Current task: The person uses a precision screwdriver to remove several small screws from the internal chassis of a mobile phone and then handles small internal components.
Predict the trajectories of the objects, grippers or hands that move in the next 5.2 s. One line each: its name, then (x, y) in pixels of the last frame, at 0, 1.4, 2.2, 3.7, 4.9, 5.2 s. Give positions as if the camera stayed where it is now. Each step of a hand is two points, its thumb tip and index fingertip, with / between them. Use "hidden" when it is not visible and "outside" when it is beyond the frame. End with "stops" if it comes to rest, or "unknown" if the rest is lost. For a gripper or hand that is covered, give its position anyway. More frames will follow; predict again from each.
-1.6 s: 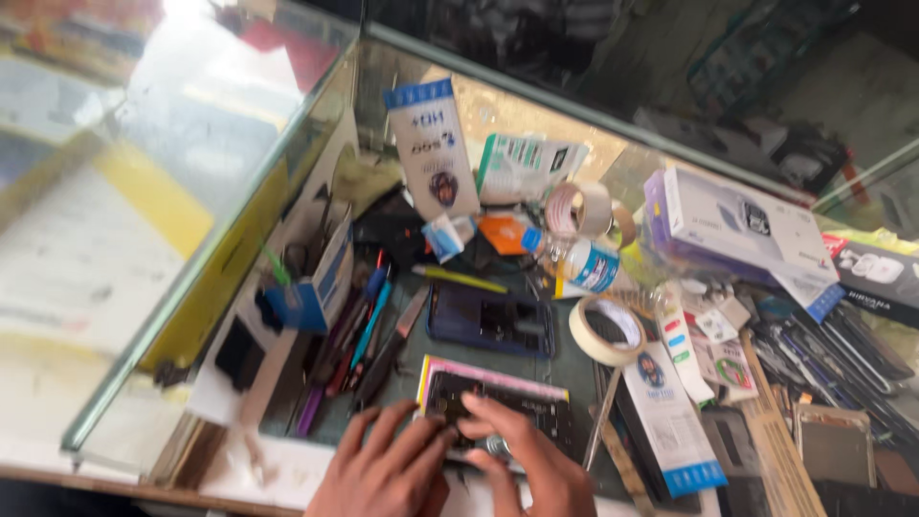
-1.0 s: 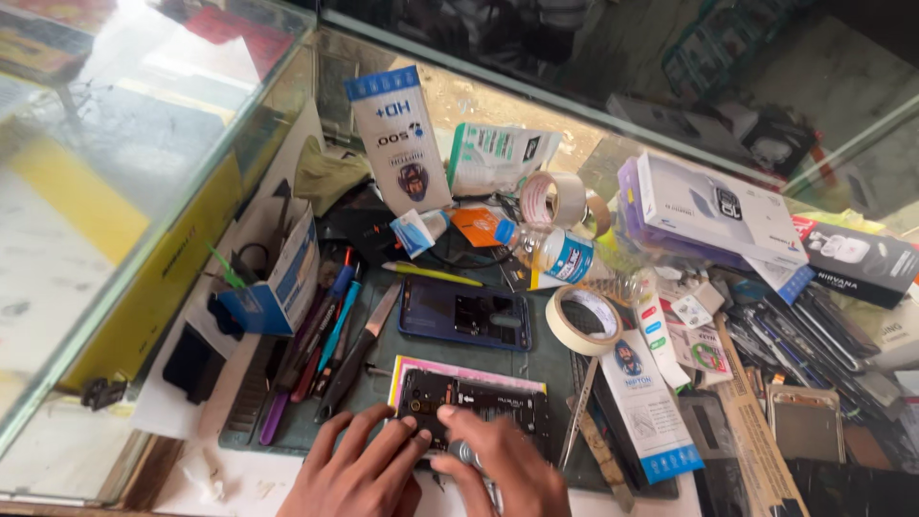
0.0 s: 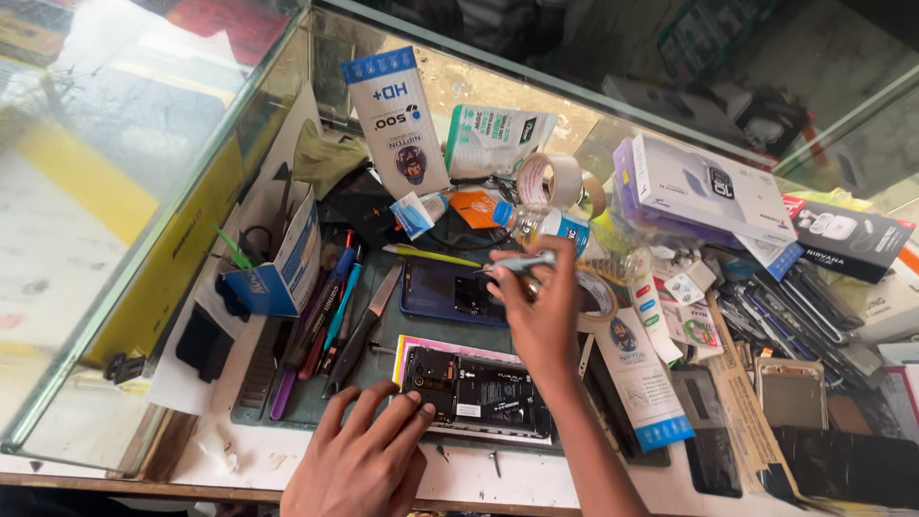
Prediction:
silver precision screwdriver: (520, 263) (478, 326) (481, 327) (481, 331) stops
left hand: (411, 456)/(421, 406) (416, 451)/(421, 408) (416, 450)/(418, 413) (436, 432)/(404, 352) (438, 440)/(409, 349) (439, 438)/(412, 347)
right hand: (500, 271)/(527, 251) (456, 318)/(487, 313) (459, 323)/(488, 311) (461, 331)/(488, 317) stops

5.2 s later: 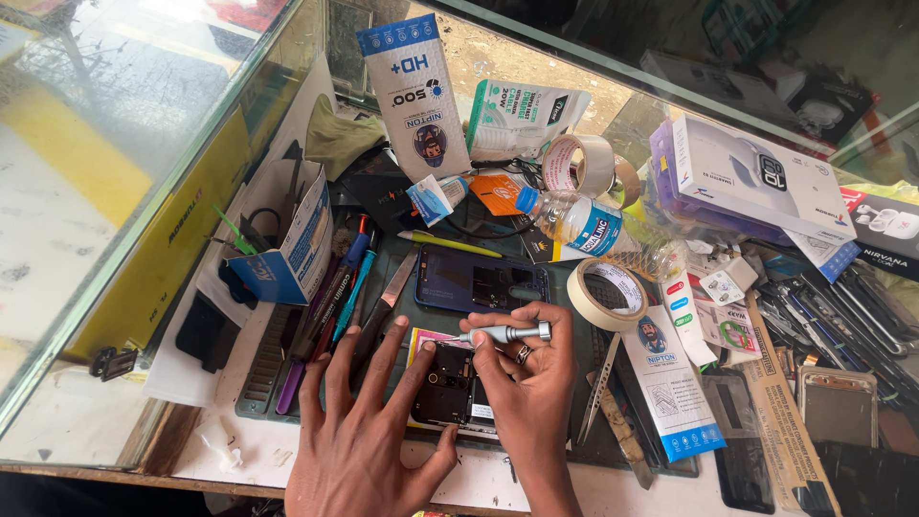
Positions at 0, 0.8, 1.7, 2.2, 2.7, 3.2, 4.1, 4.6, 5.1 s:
silver precision screwdriver: (504, 333) (498, 335) (445, 315) (446, 318) (459, 304) (456, 304) (439, 316) (443, 328) (575, 298)
left hand: (450, 439)/(424, 342) (454, 435)/(422, 344) (447, 433)/(423, 346) (446, 433)/(420, 348) (448, 434)/(422, 348) (448, 436)/(422, 352) (447, 434)/(424, 352) (453, 438)/(429, 356) (451, 436)/(430, 360)
right hand: (480, 335)/(511, 314) (475, 338)/(504, 316) (423, 329)/(427, 279) (429, 330)/(450, 284) (426, 309)/(442, 268) (441, 323)/(448, 275) (430, 325)/(426, 280) (439, 341)/(441, 291) (554, 301)/(591, 288)

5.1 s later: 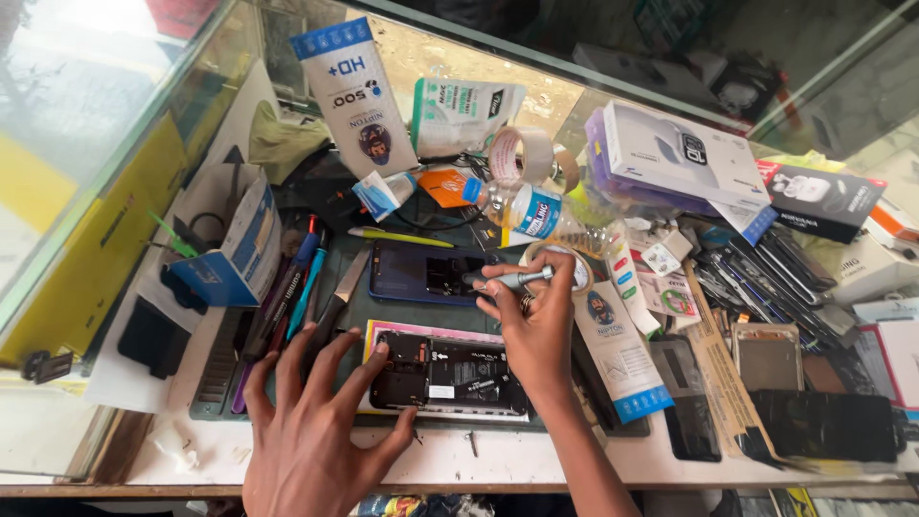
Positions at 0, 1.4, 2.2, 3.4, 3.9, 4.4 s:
left hand: (403, 424)/(378, 353) (454, 307)/(451, 286) (457, 303)/(459, 297) (457, 304)/(461, 298) (460, 305)/(460, 297) (466, 307)/(463, 298)

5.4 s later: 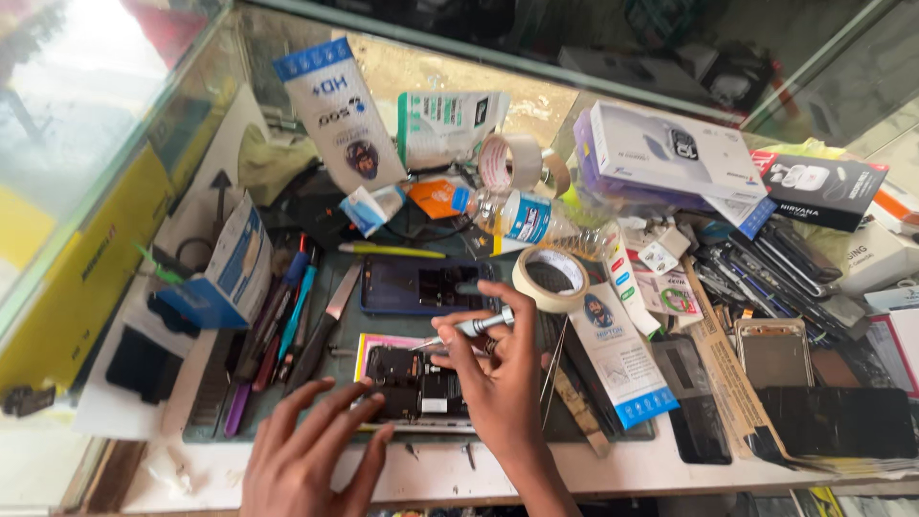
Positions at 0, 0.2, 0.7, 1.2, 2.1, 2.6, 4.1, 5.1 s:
silver precision screwdriver: (470, 329) (460, 337) (438, 351) (392, 329) (375, 358) (379, 339) (427, 359) (419, 398)
left hand: (382, 430)/(375, 396) (382, 455)/(378, 423) (383, 456)/(373, 408) (380, 449)/(350, 399) (365, 456)/(370, 414) (364, 451)/(370, 410) (358, 441)/(299, 412) (365, 441)/(327, 394)
right hand: (451, 331)/(484, 287) (434, 339)/(470, 285) (417, 357)/(444, 311) (366, 348)/(378, 289) (377, 369)/(344, 315) (357, 368)/(356, 308) (408, 373)/(453, 327) (397, 416)/(440, 369)

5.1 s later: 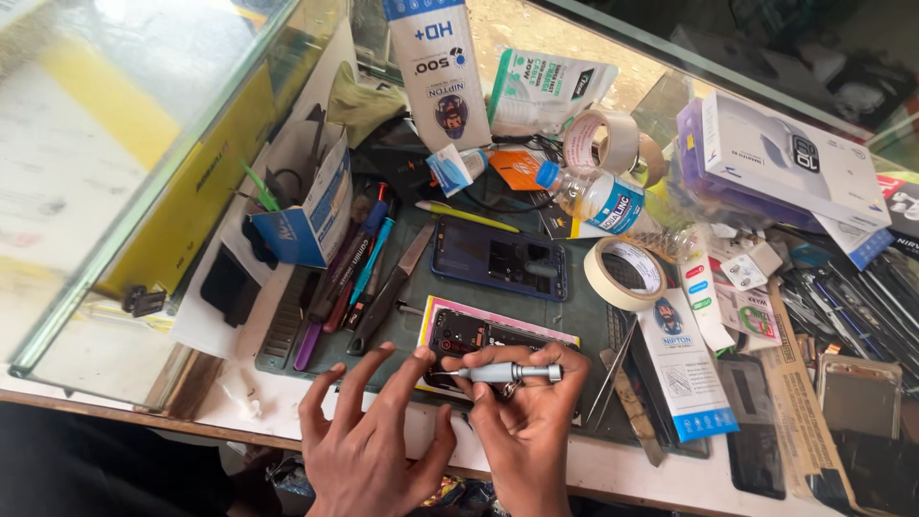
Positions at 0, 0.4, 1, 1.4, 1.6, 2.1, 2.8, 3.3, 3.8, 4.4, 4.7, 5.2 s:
silver precision screwdriver: (501, 373) (500, 378) (440, 349) (442, 364) (452, 370) (435, 381) (440, 374) (442, 368) (574, 284) (569, 264) (569, 264) (578, 265)
left hand: (439, 405)/(414, 353) (440, 406)/(418, 355) (428, 408)/(403, 360) (444, 403)/(368, 306) (450, 402)/(365, 290) (433, 401)/(378, 299) (438, 402)/(385, 302) (430, 412)/(396, 306) (462, 405)/(417, 317) (459, 402)/(425, 333) stops
right hand: (474, 387)/(528, 348) (471, 393)/(521, 360) (419, 364)/(419, 300) (436, 390)/(438, 336) (424, 385)/(469, 328) (414, 374)/(421, 325) (436, 390)/(424, 341) (440, 382)/(436, 331) (548, 292)/(587, 261) (550, 268)/(582, 248) (550, 267)/(582, 245) (560, 266)/(597, 244)

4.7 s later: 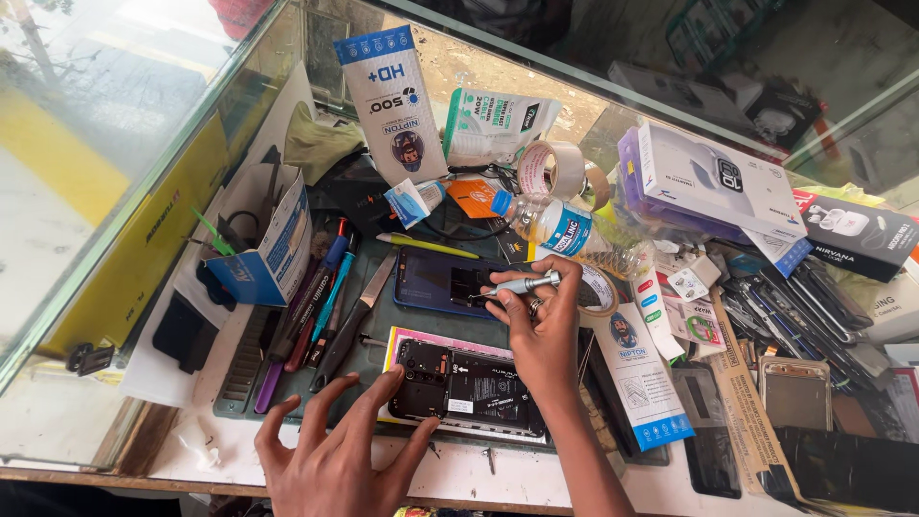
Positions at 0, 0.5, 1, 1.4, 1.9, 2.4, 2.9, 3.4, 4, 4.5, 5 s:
silver precision screwdriver: (521, 286) (530, 285) (532, 280) (539, 287) (538, 291) (543, 288) (556, 305) (561, 306) (563, 302) (563, 299) (570, 297)
left hand: (425, 427)/(387, 365) (418, 426)/(383, 367) (474, 313)/(457, 282) (468, 298)/(462, 299) (480, 309)/(471, 299) (484, 302)/(474, 297) (476, 277)/(487, 276) (478, 282)/(496, 276) (481, 289)/(498, 280) stops
right hand: (503, 290)/(532, 267) (512, 288)/(545, 265) (511, 283)/(549, 260) (514, 286)/(552, 262) (516, 289)/(553, 262) (527, 286)/(562, 261) (540, 303)/(587, 297) (539, 306)/(590, 308) (546, 300)/(593, 297) (551, 294)/(591, 286) (557, 292)/(597, 285)

